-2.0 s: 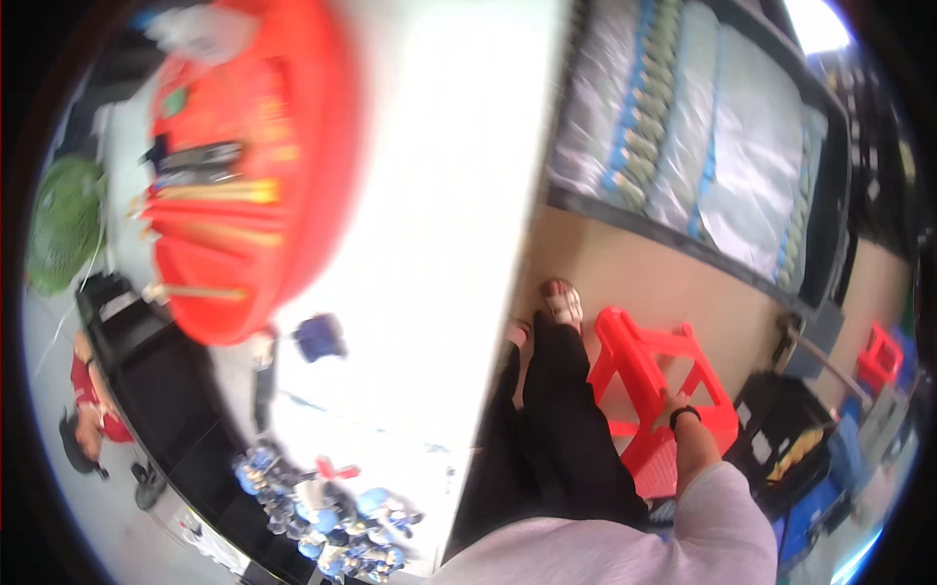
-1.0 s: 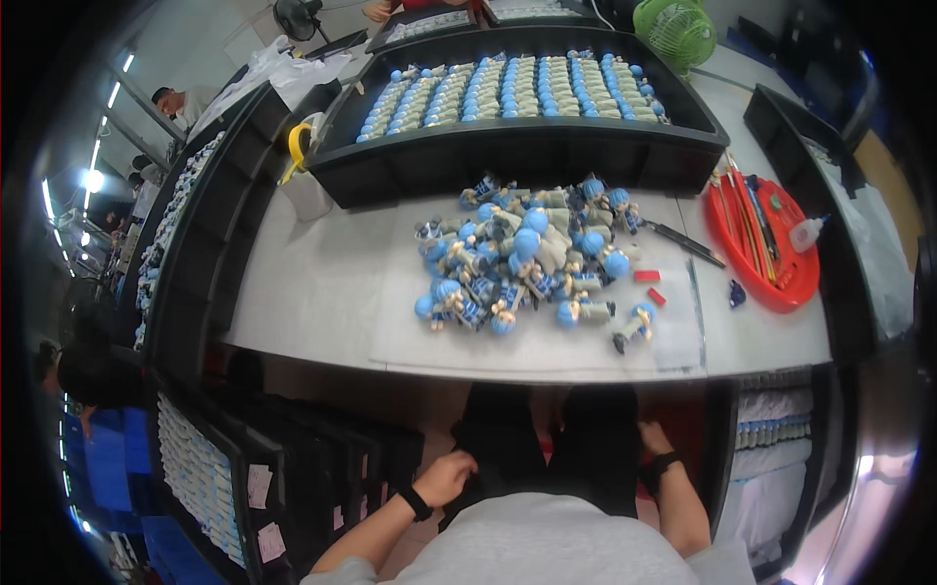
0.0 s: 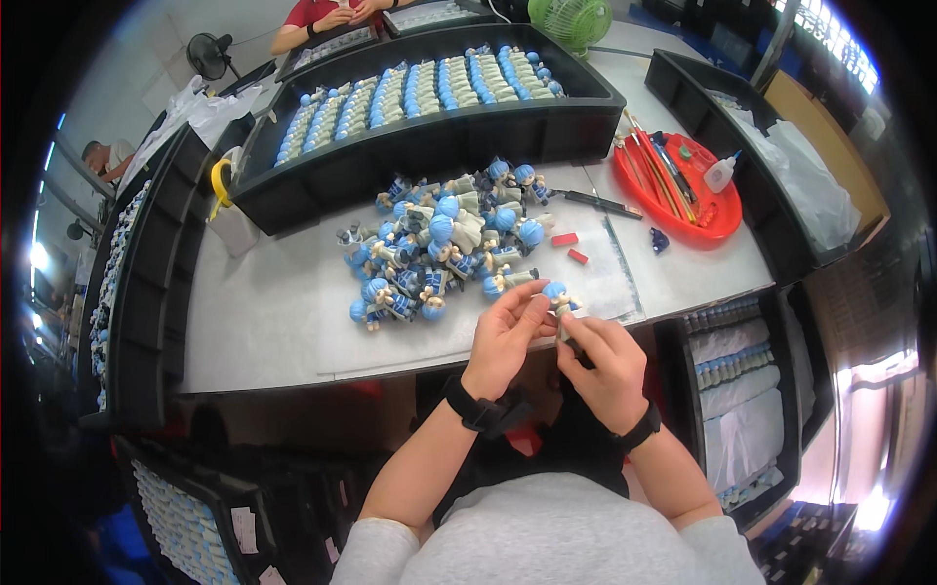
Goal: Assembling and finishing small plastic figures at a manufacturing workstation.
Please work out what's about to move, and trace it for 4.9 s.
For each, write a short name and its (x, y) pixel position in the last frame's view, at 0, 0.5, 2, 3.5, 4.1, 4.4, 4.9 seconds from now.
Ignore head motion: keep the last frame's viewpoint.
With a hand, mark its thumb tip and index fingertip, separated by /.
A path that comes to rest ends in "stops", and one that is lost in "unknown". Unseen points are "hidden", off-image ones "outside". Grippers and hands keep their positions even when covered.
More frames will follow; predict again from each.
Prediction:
blue-haired plastic figure: (561, 309) (572, 318) (758, 392) hidden hidden hidden hidden
blue-haired plastic figure: (508, 282) (508, 282) hidden (517, 280) (533, 301) stops
left hand: (539, 300)/(547, 286) (551, 298)/(570, 285) (523, 309)/(537, 292) (519, 300)/(507, 290) (518, 305)/(512, 273) (507, 292)/(518, 278) (505, 292)/(518, 278)
right hand: (571, 341)/(574, 313) (571, 356)/(584, 326) (746, 400)/(756, 390) (744, 371)/(747, 357) (544, 332)/(547, 300) (538, 340)/(546, 306) (539, 339)/(548, 305)

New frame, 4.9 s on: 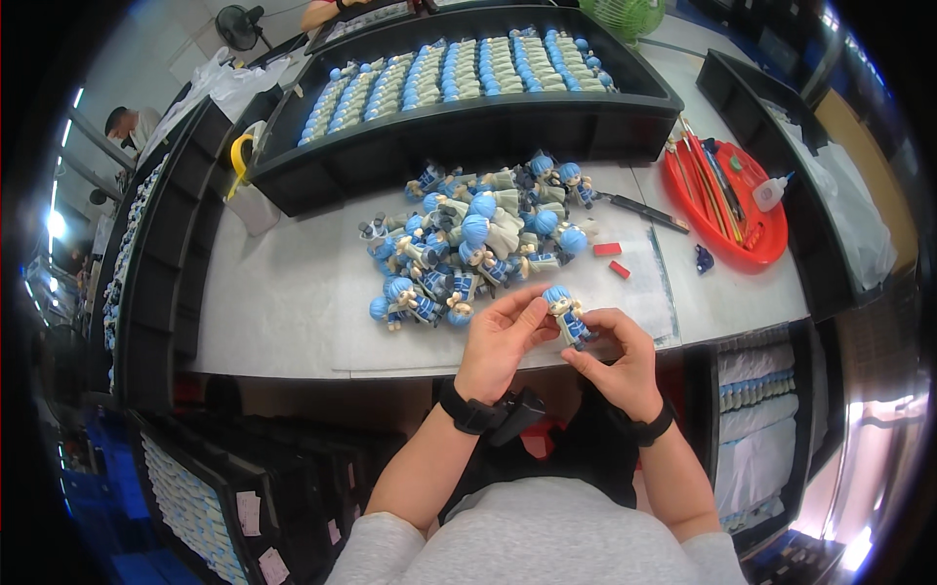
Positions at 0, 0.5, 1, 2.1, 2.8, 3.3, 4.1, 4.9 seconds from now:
blue-haired plastic figure: (567, 316) (569, 315) (567, 318) (558, 327) (757, 382) (743, 517) hidden hidden
blue-haired plastic figure: (567, 241) (567, 241) (567, 241) (567, 241) hidden hidden hidden (571, 312)
left hand: (538, 301)/(552, 286) (538, 299)/(553, 286) (537, 298)/(554, 286) (538, 309)/(549, 293) (520, 317)/(525, 292) (519, 316)/(519, 294) (556, 250)/(573, 226) (551, 305)/(557, 279)
right hand: (568, 354)/(582, 319) (567, 354)/(581, 321) (566, 357)/(580, 323) (562, 364)/(576, 328) (745, 399)/(760, 385) (743, 519)/(747, 514) (744, 381)/(747, 370) (573, 354)/(593, 300)

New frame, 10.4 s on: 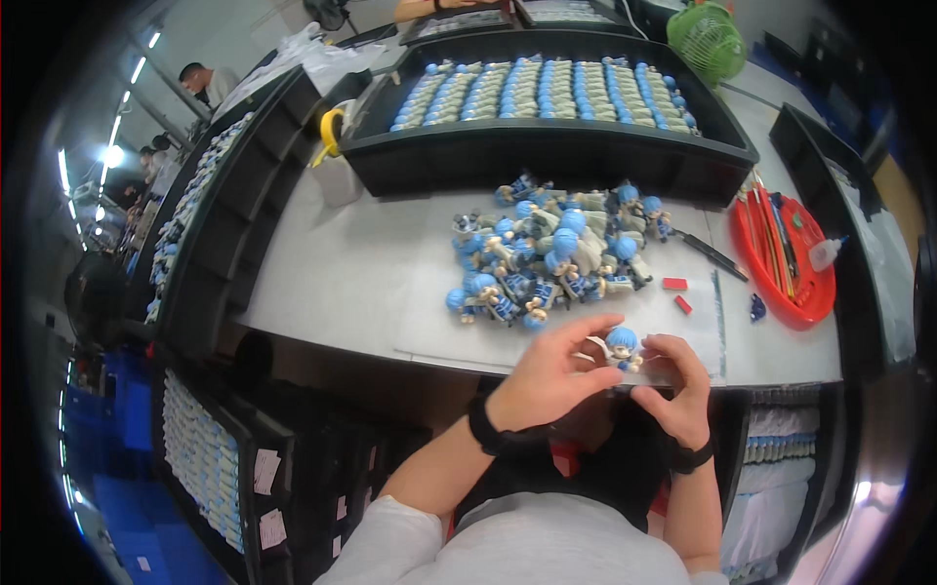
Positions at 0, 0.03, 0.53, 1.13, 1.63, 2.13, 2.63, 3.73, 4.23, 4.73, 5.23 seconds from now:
blue-haired plastic figure: (622, 352) (605, 347) (340, 275) stops
blue-haired plastic figure: (467, 222) (467, 222) (467, 222) (602, 309) (637, 343) (635, 342) (639, 343) (636, 348) (635, 349) (794, 521) (747, 563)
left hand: (608, 373)/(612, 314) (595, 372)/(601, 312) (347, 264)/(333, 242) (577, 336)/(606, 292) (629, 349)/(627, 316) (625, 342)/(621, 316) (619, 335)/(626, 312) (626, 329)/(631, 315) (618, 341)/(631, 318) (588, 322)/(598, 308) (587, 317)/(592, 306)
right hand: (631, 389)/(649, 344) (635, 388)/(651, 344) (631, 378)/(643, 344) (640, 383)/(649, 340) (634, 377)/(649, 344) (628, 376)/(647, 343) (633, 372)/(650, 341) (622, 381)/(645, 347) (648, 366)/(644, 342) (791, 524)/(798, 519) (744, 565)/(750, 560)

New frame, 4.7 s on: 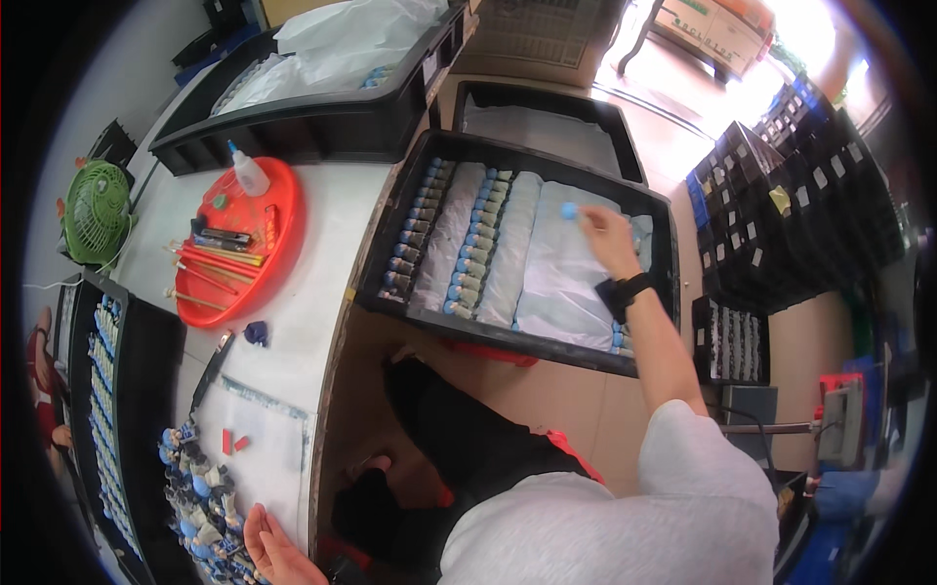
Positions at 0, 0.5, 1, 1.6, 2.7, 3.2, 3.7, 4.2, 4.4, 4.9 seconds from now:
blue-haired plastic figure: (583, 216) (626, 252) hidden hidden hidden hidden hidden hidden hidden hidden
blue-haired plastic figure: hidden hidden hidden hidden (221, 501) (270, 487) (277, 486) (278, 488) stops
left hand: (262, 535)/(253, 517) (257, 535)/(252, 520) (258, 539)/(250, 522) (275, 523)/(265, 510) (264, 547)/(251, 531) (249, 524)/(238, 500) stops
right hand: (585, 222)/(582, 211) (627, 257)/(624, 250) (622, 246)/(629, 256) (620, 249)/(628, 235) (227, 526)/(208, 521) (288, 528)/(250, 514) (286, 523)/(248, 486) (288, 527)/(250, 487) (292, 531)/(250, 490) (296, 535)/(253, 495)

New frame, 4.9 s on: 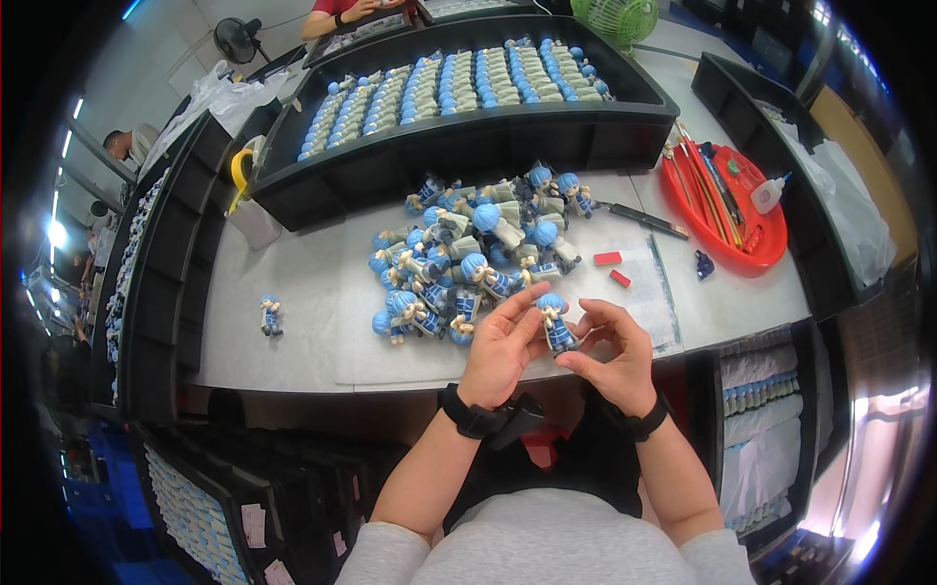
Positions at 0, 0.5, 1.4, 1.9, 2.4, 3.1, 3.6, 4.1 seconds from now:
blue-haired plastic figure: (556, 323) (575, 319) (586, 331) (587, 340) (586, 348) (584, 354) (562, 354) (552, 347)
left hand: (535, 310)/(551, 287) (540, 310)/(552, 296) (552, 329)/(567, 312) (560, 341)/(578, 321) (564, 346)/(580, 334) (567, 352)/(583, 342) (541, 355)/(557, 340) (533, 351)/(550, 331)
right hand: (559, 363)/(582, 305) (607, 316)/(601, 295) (620, 314)/(612, 293) (615, 334)/(614, 302) (611, 341)/(609, 310) (603, 352)/(603, 315) (656, 308)/(663, 276) (761, 197)/(776, 200)

